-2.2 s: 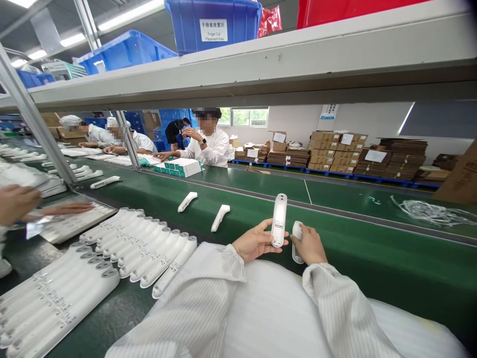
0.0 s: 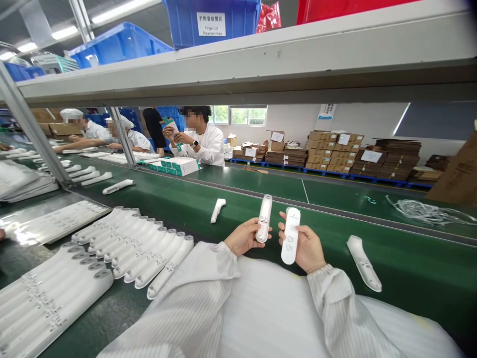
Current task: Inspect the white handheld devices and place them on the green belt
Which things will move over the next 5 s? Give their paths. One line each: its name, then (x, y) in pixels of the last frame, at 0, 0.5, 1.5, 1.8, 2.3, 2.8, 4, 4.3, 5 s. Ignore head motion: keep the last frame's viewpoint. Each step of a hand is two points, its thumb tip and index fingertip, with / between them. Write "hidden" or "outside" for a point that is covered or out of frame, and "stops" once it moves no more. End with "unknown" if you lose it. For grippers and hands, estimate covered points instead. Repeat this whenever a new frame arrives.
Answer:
white handheld thermometer: (291, 235) (292, 237) (330, 249) stops
white handheld thermometer: (264, 218) (264, 219) (274, 221) (283, 229) (289, 230) (285, 234) (447, 279) stops
white handheld thermometer: (218, 210) (218, 210) (218, 210) (218, 210) (257, 221) (268, 216) (282, 230) (282, 231) (288, 233)
left hand: (264, 224)/(267, 222) (265, 224)/(268, 223) (275, 239)/(275, 218) (275, 227)/(272, 216) (251, 226)/(255, 222) (269, 235)/(272, 219) (255, 214)/(259, 217) (256, 216)/(260, 220) (266, 227)/(266, 227)
right hand: (296, 222)/(282, 214) (293, 216)/(283, 218) (287, 224)/(288, 219) (287, 220)/(282, 218) (292, 222)/(283, 215) (280, 228)/(288, 219) (287, 222)/(280, 217) (287, 223)/(278, 218) (280, 231)/(290, 220)

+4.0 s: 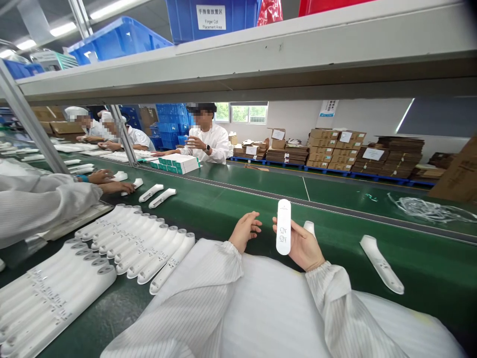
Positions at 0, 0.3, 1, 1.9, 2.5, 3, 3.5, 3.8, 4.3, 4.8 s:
white handheld thermometer: (283, 227) (283, 228) (290, 231) (465, 277) stops
white handheld thermometer: (162, 198) (162, 198) (162, 198) (162, 198) (162, 198) (209, 208) (270, 213) (280, 216) (282, 219) (287, 224)
left hand: (256, 212)/(260, 215) (257, 213)/(261, 218) (267, 225)/(267, 225) (265, 231)/(267, 229) (231, 213)/(229, 202) (214, 216)/(215, 216) (269, 224)/(271, 217) (276, 230)/(280, 218) (279, 237)/(282, 217) (259, 217)/(255, 204)
right hand: (288, 220)/(281, 215) (288, 221)/(279, 216) (281, 229)/(291, 218) (271, 243)/(265, 236) (275, 243)/(266, 238) (269, 240)/(264, 241) (281, 221)/(278, 217) (284, 221)/(279, 214) (289, 218)/(283, 214) (293, 217)/(283, 215)

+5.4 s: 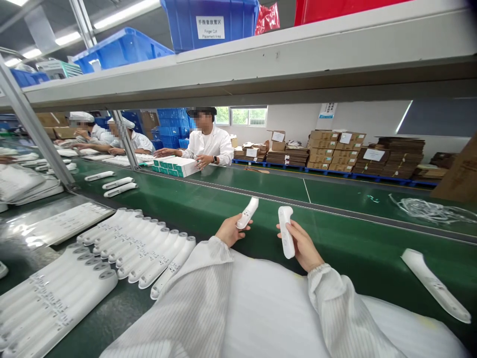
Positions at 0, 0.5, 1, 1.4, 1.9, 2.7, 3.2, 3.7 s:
white handheld thermometer: (286, 231) (293, 240) (408, 292) stops
white handheld thermometer: (247, 213) (271, 218) (279, 221) (279, 222) (278, 224) (308, 238) (290, 280) (278, 277)
left hand: (243, 214)/(249, 217) (270, 228)/(275, 219) (276, 236)/(280, 219) (275, 237)/(281, 219) (275, 236)/(280, 221) (285, 229)/(289, 224) (287, 253)/(291, 256) (283, 254)/(288, 258)
right hand: (286, 223)/(281, 219) (290, 239)/(293, 232) (287, 221)/(281, 220) (285, 225)/(281, 217) (285, 224)/(280, 217) outside unknown

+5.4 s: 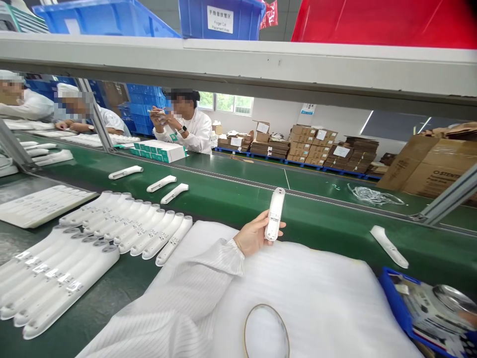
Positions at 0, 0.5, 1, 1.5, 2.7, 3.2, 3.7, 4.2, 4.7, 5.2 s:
white handheld thermometer: (274, 214) (277, 191) (275, 199) (275, 210) (357, 216) stops
white handheld thermometer: (174, 193) (174, 193) (174, 193) (174, 193) (265, 193) (267, 194) (269, 193) (270, 191) (273, 191) (281, 193)
white handheld thermometer: (161, 183) (161, 183) (161, 183) (161, 183) (161, 183) (161, 183) (161, 183) (161, 183) (161, 183) (250, 198)
left hand: (270, 218)/(276, 210) (275, 203)/(269, 189) (244, 200)/(245, 200) (251, 210)/(253, 209) (260, 202)/(265, 202) (263, 204)/(265, 203) (268, 208)/(265, 200) (264, 207)/(265, 201) (268, 211)/(267, 200) (249, 208)/(246, 206)

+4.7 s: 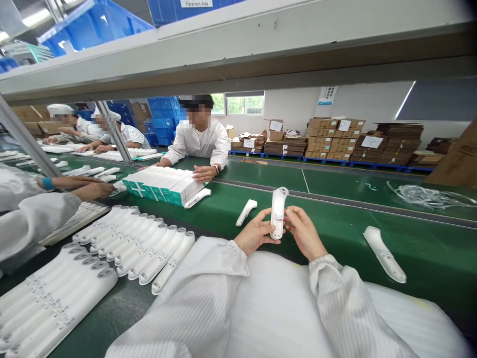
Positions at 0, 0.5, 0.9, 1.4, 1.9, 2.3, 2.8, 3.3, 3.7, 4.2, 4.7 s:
white handheld thermometer: (278, 213) (290, 217) (297, 221) (305, 229) (328, 237) stops
white handheld thermometer: (246, 212) (257, 210) (269, 211) (276, 213) (287, 219) (290, 220) (296, 219) (304, 231) (340, 240) stops
white handheld thermometer: (198, 198) (198, 198) (198, 198) (198, 198) (198, 198) (238, 205) (269, 212) (276, 214) (286, 213) (300, 220) (296, 228)
left hand: (280, 228)/(279, 212) (258, 219)/(255, 217) (265, 217)/(270, 217) (276, 229)/(277, 215) (252, 215)/(250, 204) (239, 216)/(244, 213) (272, 226)/(277, 214) (277, 229)/(283, 215) (288, 233)/(281, 208) (270, 212)/(277, 216) (277, 220)/(284, 227)
right hand: (287, 211)/(286, 210) (295, 210)/(284, 208) (292, 215)/(295, 209) (297, 220)/(299, 216) (294, 212)/(285, 207) (296, 213)/(287, 205) (296, 212)/(291, 210) (299, 224)/(302, 219) (289, 211)/(285, 209) (302, 211)/(290, 203) (291, 224)/(296, 219)

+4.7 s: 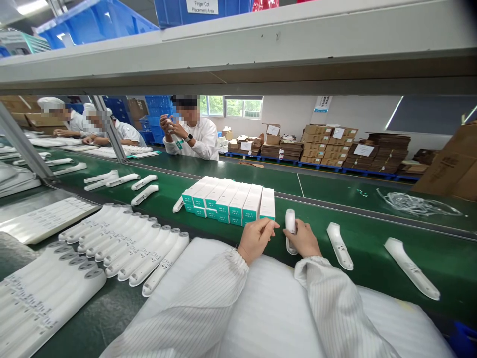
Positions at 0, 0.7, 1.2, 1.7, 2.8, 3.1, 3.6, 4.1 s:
white handheld thermometer: (291, 231) (299, 244) stops
white handheld thermometer: (179, 204) (179, 204) (179, 204) (179, 204) (223, 192) (234, 193) (274, 208) (272, 211)
left hand: (273, 222)/(279, 229) (286, 238)/(297, 235) (292, 256)/(295, 252) (274, 228)/(277, 216) (221, 201)/(227, 199) (236, 206)/(243, 198) (270, 227)/(278, 209) (272, 232)/(278, 210)

